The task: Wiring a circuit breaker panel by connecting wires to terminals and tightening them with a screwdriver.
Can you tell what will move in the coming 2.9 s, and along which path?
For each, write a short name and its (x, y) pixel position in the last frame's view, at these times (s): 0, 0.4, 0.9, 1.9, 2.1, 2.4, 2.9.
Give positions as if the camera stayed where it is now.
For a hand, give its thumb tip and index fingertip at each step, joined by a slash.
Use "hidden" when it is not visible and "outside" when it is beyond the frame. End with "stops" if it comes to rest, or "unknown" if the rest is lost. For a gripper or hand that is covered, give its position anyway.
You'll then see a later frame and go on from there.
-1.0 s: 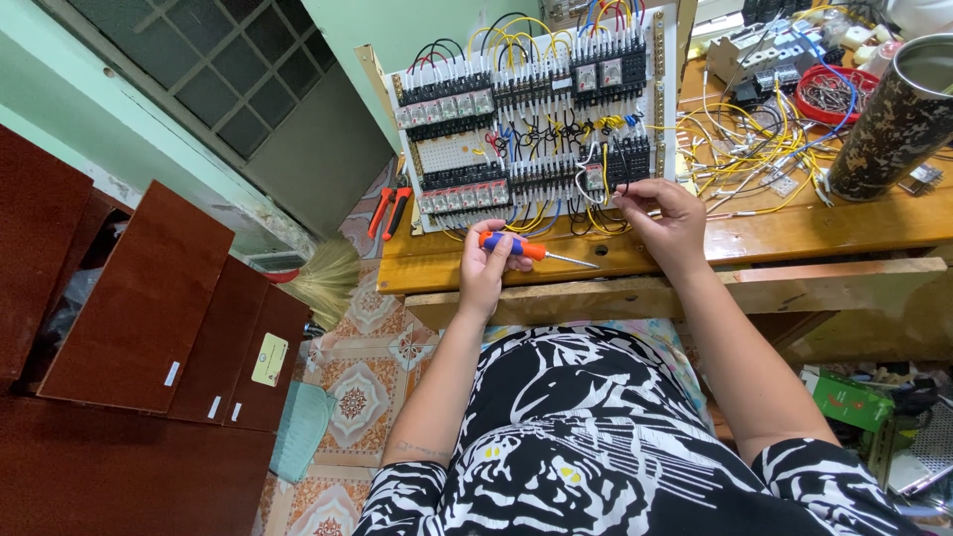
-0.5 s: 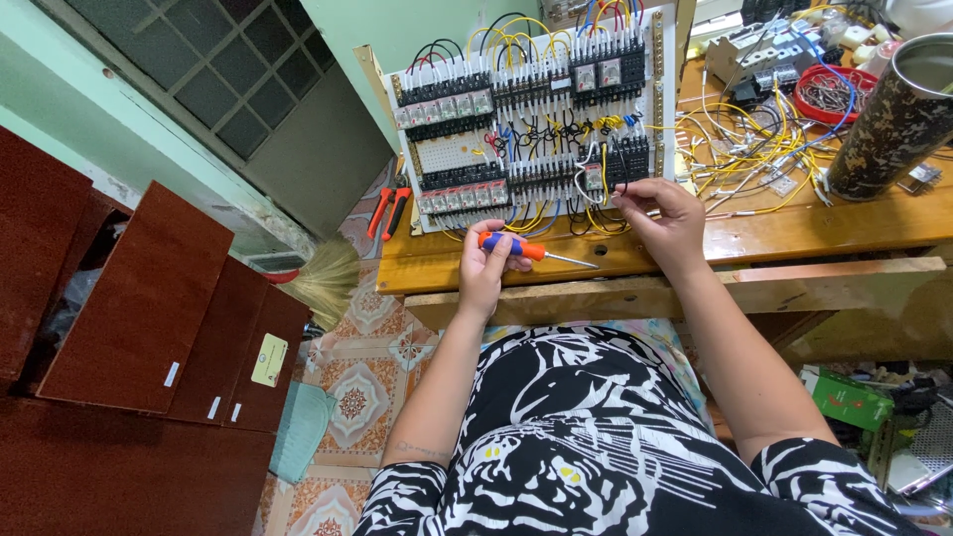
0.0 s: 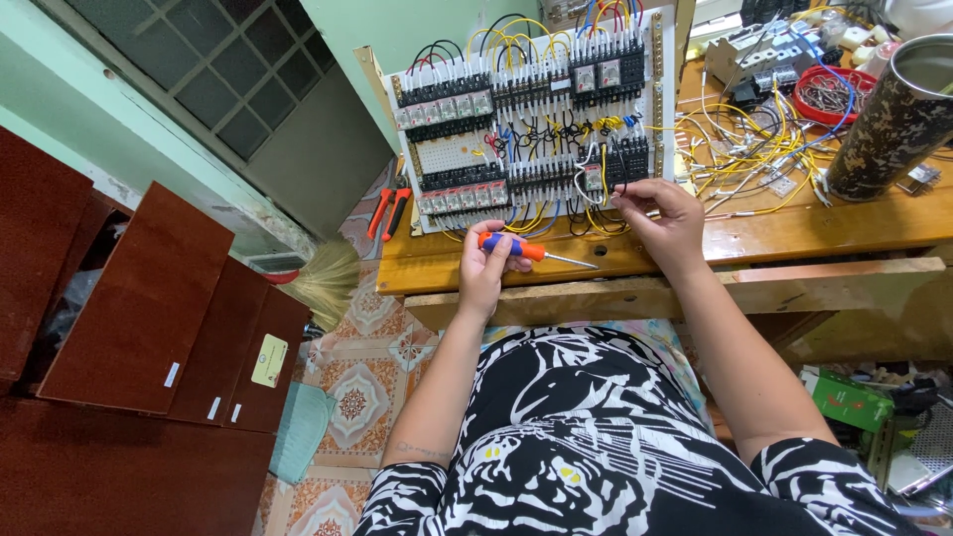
right hand: (613, 200)/(619, 190) (615, 197)/(621, 185) (616, 196)/(620, 191) (611, 206)/(614, 217) (611, 206)/(614, 216) (611, 207)/(608, 208) (623, 203)/(614, 199)

